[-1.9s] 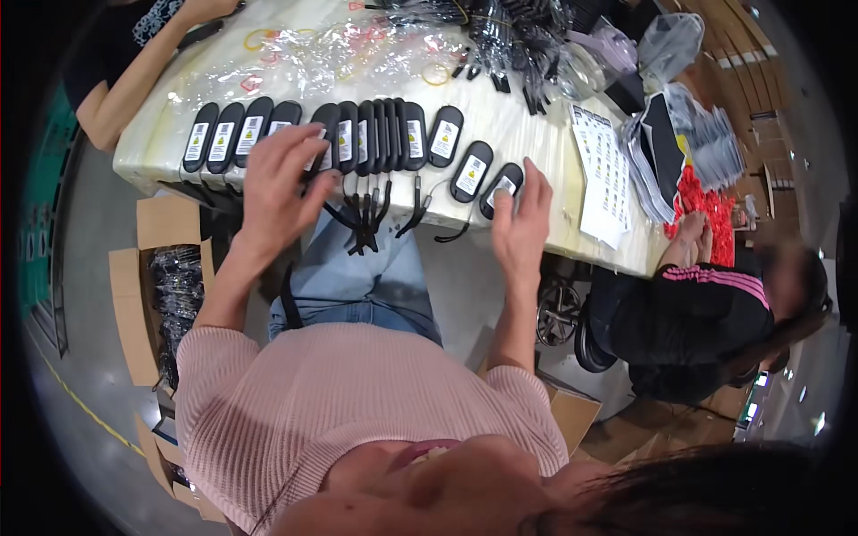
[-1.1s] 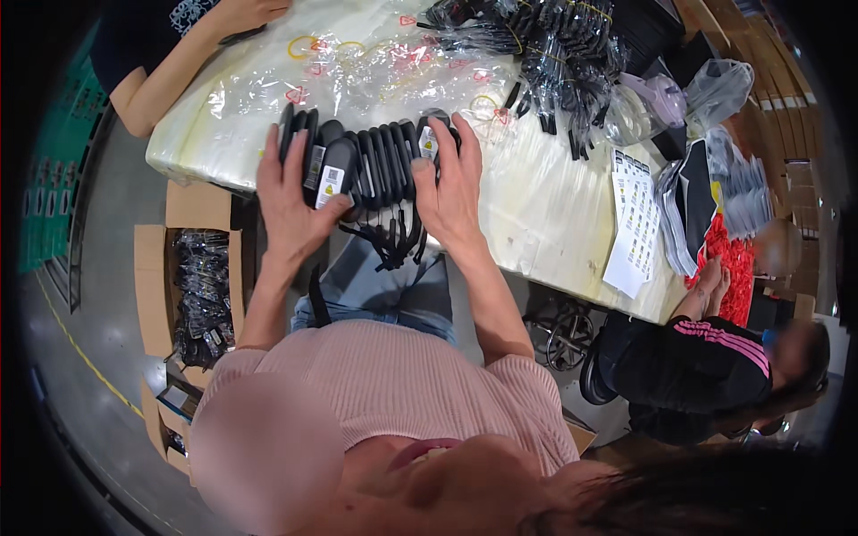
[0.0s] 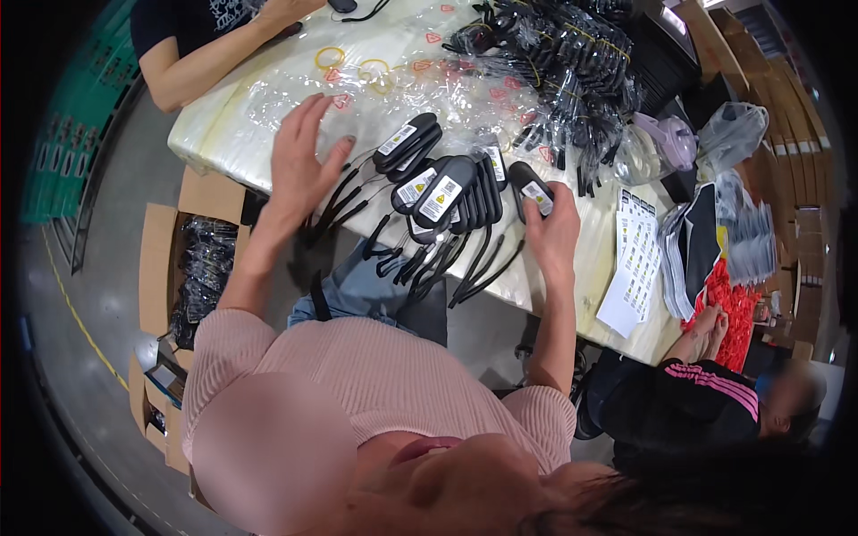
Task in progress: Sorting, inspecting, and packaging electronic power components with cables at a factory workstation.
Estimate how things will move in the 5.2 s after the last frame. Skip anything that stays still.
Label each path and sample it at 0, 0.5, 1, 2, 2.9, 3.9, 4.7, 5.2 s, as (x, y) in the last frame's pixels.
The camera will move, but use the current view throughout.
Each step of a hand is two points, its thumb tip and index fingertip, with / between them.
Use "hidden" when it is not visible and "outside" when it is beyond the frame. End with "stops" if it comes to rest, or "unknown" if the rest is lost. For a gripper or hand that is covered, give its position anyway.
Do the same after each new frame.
black oval device with strap: (531, 188) (553, 117) (525, 119) (517, 126) (488, 123) (493, 89) (447, 8) (284, 34)
clear plastic bag with red logo: hidden (416, 84) (483, 97) (494, 81) (468, 41) (490, 76) (445, 10) (282, 35)
left hand: (352, 146)/(333, 99) (398, 95)/(395, 57) (474, 78)/(485, 77) (459, 92)/(458, 91) (464, 87)/(470, 73) (488, 146)/(497, 137) (416, 51)/(426, 57) (279, 41)/(293, 21)
right hand: (531, 201)/(547, 179) (559, 133)/(544, 124) (528, 125)/(522, 104) (506, 136)/(518, 120) (485, 135)/(496, 124) (503, 136)/(511, 144) (503, 141)/(506, 128) (506, 137)/(507, 128)

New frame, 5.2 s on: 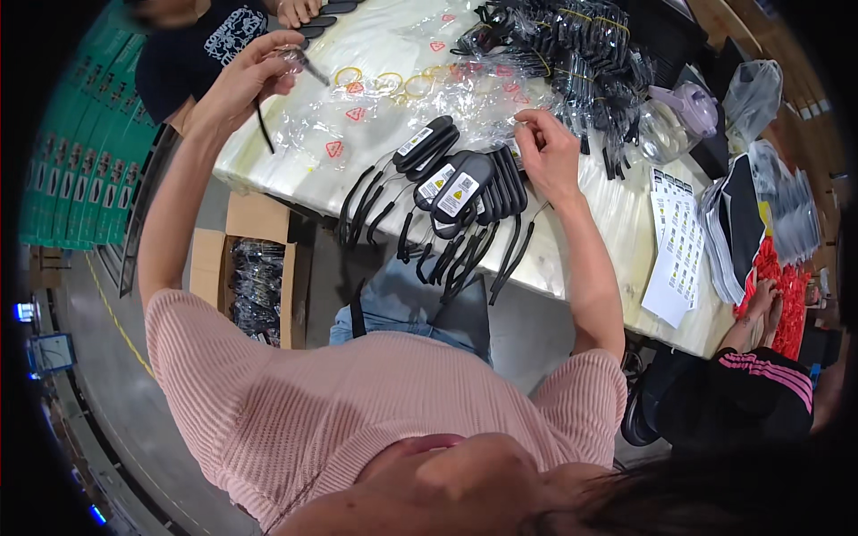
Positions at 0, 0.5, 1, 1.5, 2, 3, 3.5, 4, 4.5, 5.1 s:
black oval device with strap: (298, 59) (371, 64) stops
black oval device with strap: (557, 183) (557, 183) (553, 162) (565, 133) (568, 99) (571, 116) (566, 117) (575, 118) (570, 120) (507, 139)
clear plastic bag with red logo: (296, 60) (371, 64) stops
clear plastic bag with red logo: hidden hidden (488, 85) (519, 57) (518, 106) (528, 107) (522, 107) (528, 105) (528, 104) (530, 60)
left hand: (293, 66)/(303, 47) (396, 141)/(406, 105) (452, 119)/(458, 81) (486, 80)/(483, 73) (498, 103)/(503, 100) (513, 121)/(517, 108) (506, 119)/(506, 107) (505, 116)/(509, 105) (504, 113)/(509, 103) (502, 86)/(505, 92)
right hand: (522, 126)/(521, 117) (542, 146)/(547, 141) (546, 182)/(560, 166) (553, 141)/(553, 135) (557, 107)/(554, 104) (561, 120)/(558, 119) (557, 123)/(556, 120) (569, 122)/(567, 121) (561, 124)/(563, 121) (504, 152)/(519, 135)

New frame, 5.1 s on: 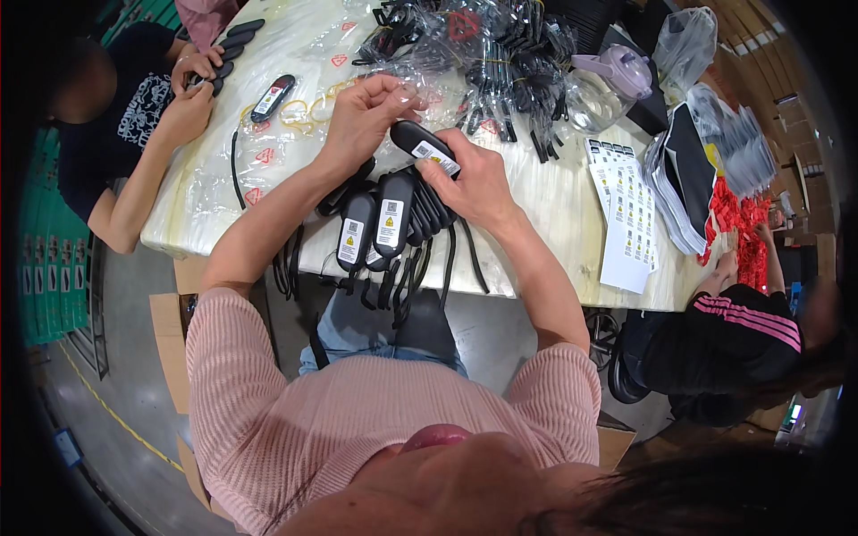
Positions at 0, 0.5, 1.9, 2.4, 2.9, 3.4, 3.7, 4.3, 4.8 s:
black oval device with strap: (425, 149) (452, 126) (279, 73) (290, 92) stops
black oval device with strap: hidden hidden (426, 164) (434, 156) (470, 134) (502, 109) (512, 107) (474, 123) (500, 113)
clear plastic bag with red logo: (437, 56) (412, 53) (279, 70) (290, 92) stops
clear plastic bag with red logo: hidden hidden hidden hidden hidden (413, 96) (405, 98) (428, 71) (448, 119)
left hand: (410, 92)/(415, 96) (417, 112)/(428, 95) (282, 51)/(298, 57) (240, 148)/(240, 129) (406, 140)/(405, 105) (407, 125)/(394, 77) (396, 126)/(389, 86) (403, 90)/(403, 67) (424, 131)/(439, 95)
right hand: (424, 163)/(437, 140) (439, 141)/(461, 126) (427, 168)/(438, 153) (439, 163)/(450, 146) (474, 147)/(483, 134) (502, 116)/(497, 109) (508, 112)/(507, 101) (477, 129)/(470, 110) (504, 119)/(494, 102)

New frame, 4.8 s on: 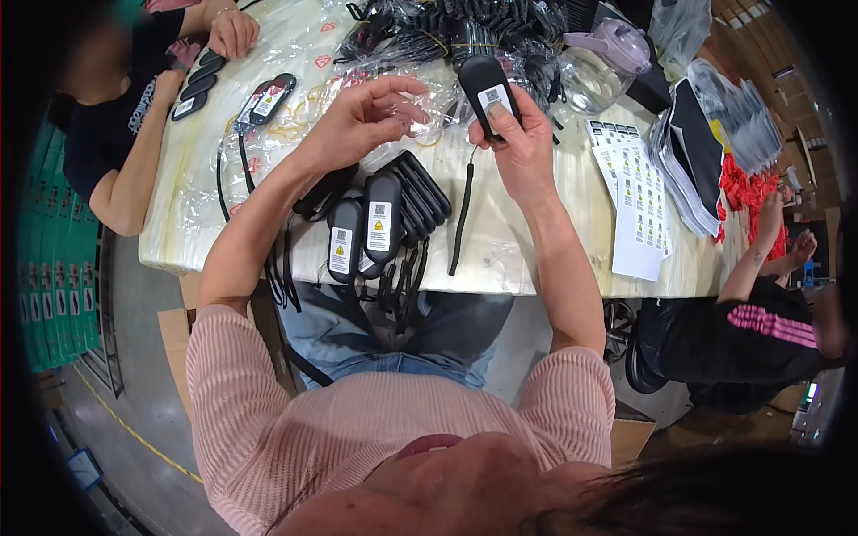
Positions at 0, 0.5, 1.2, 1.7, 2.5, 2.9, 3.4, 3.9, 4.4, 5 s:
black oval device with strap: (489, 98) (481, 103) (490, 102) (478, 109) (486, 106) (496, 103) (485, 105) (483, 106) (458, 120) (435, 126)
clear plastic bag with red logo: (436, 110) (432, 104) (432, 96) (425, 98) (429, 101) (436, 101) (439, 89) (451, 92) (447, 60) (439, 24)
left hand: (410, 124)/(423, 86) (405, 120)/(416, 103) (396, 100)/(397, 100) (395, 100)/(396, 97) (394, 100)/(394, 102) (400, 100)/(405, 99) (389, 113)/(401, 101) (404, 125)/(418, 100) (396, 104)/(402, 100) (410, 95)/(427, 76)
right hand: (495, 104)/(482, 87) (487, 110)/(478, 92) (492, 109)/(482, 91) (481, 118)/(476, 93) (487, 116)/(479, 94) (497, 111)/(493, 88) (493, 113)/(480, 97) (486, 112)/(476, 97) (461, 129)/(457, 104) (434, 135)/(443, 121)

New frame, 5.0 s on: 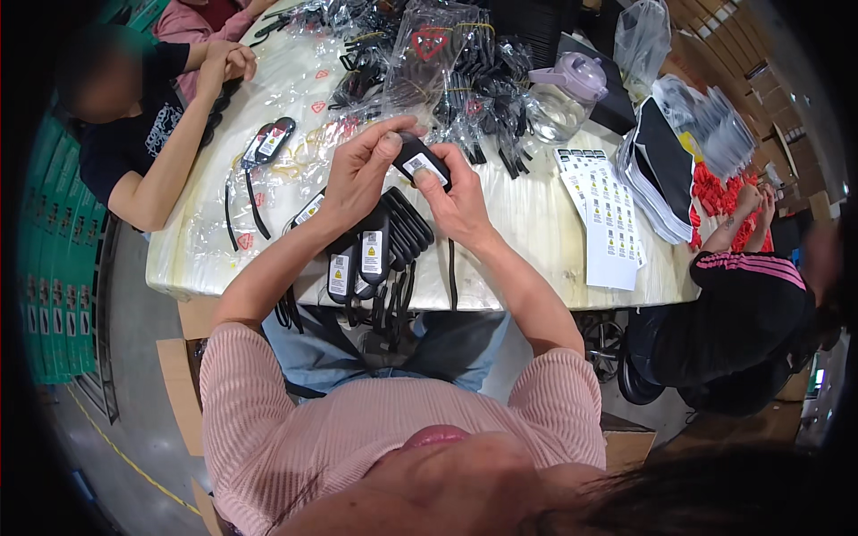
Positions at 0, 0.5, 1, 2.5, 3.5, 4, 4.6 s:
black oval device with strap: (420, 162) (409, 145) (395, 140) (399, 149) (403, 147) (406, 141) (394, 136)
clear plastic bag with red logo: (420, 74) (397, 74) (385, 63) (402, 71) (397, 78) (392, 77) (389, 61)
white sheets of warning stickers: (607, 221) (607, 221) (616, 230) (613, 229) outside (343, 42) (314, 67)
left hand: (397, 136)/(412, 119) (388, 139)/(400, 128) (378, 131)/(392, 126) (384, 138)/(396, 132) (395, 132)/(401, 132) (394, 131)/(403, 131) (374, 126)/(386, 120)
right hand: (419, 170)/(426, 157) (436, 165)/(453, 142) (577, 207)/(603, 198) (610, 201)/(613, 184) outside (362, 17)/(338, 17) (406, 160)/(407, 145)

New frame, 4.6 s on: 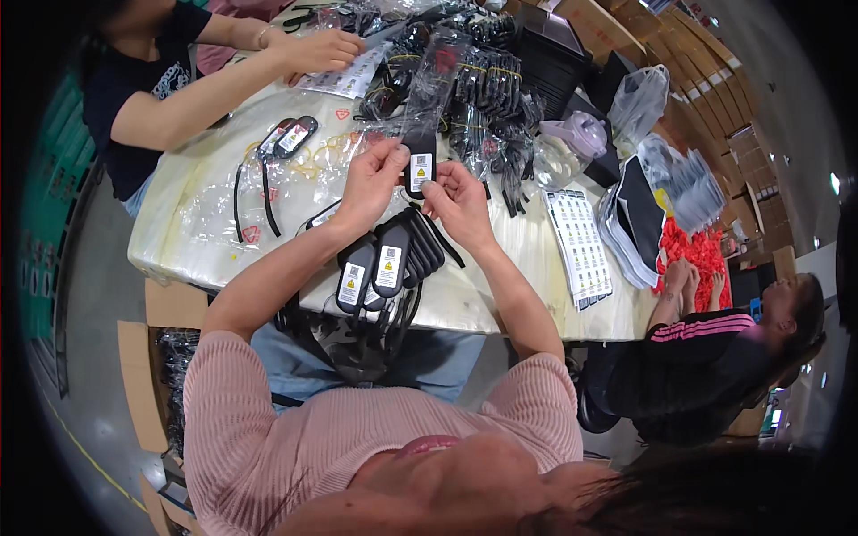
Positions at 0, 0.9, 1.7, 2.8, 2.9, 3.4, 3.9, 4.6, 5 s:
black oval device with strap: (420, 162) (458, 162) (373, 99) (306, 149) stops
black oval device with strap: hidden hidden hidden (422, 220) (422, 220) (421, 223) (427, 225) (474, 180) (439, 193)
clear plastic bag with red logo: (432, 91) (464, 146) (373, 101) (306, 149) stops
clear plastic bag with red logo: hidden hidden hidden hidden hidden (360, 144) (358, 140) (357, 118) (401, 171)
left hand: (405, 149)/(413, 145) (438, 225)/(446, 215) (390, 136)/(387, 154) (374, 179)/(372, 148) (372, 168)/(367, 134) (345, 151)/(339, 118) (350, 147)/(336, 113) (350, 120)/(348, 94) (406, 187)/(417, 155)
right hand: (426, 187)/(426, 172) (483, 169)/(479, 175) (437, 204)/(442, 190) (430, 229)/(429, 215) (430, 227)/(431, 216) (429, 229)/(439, 230) (437, 230)/(436, 214) (481, 180)/(470, 176) (451, 192)/(437, 182)

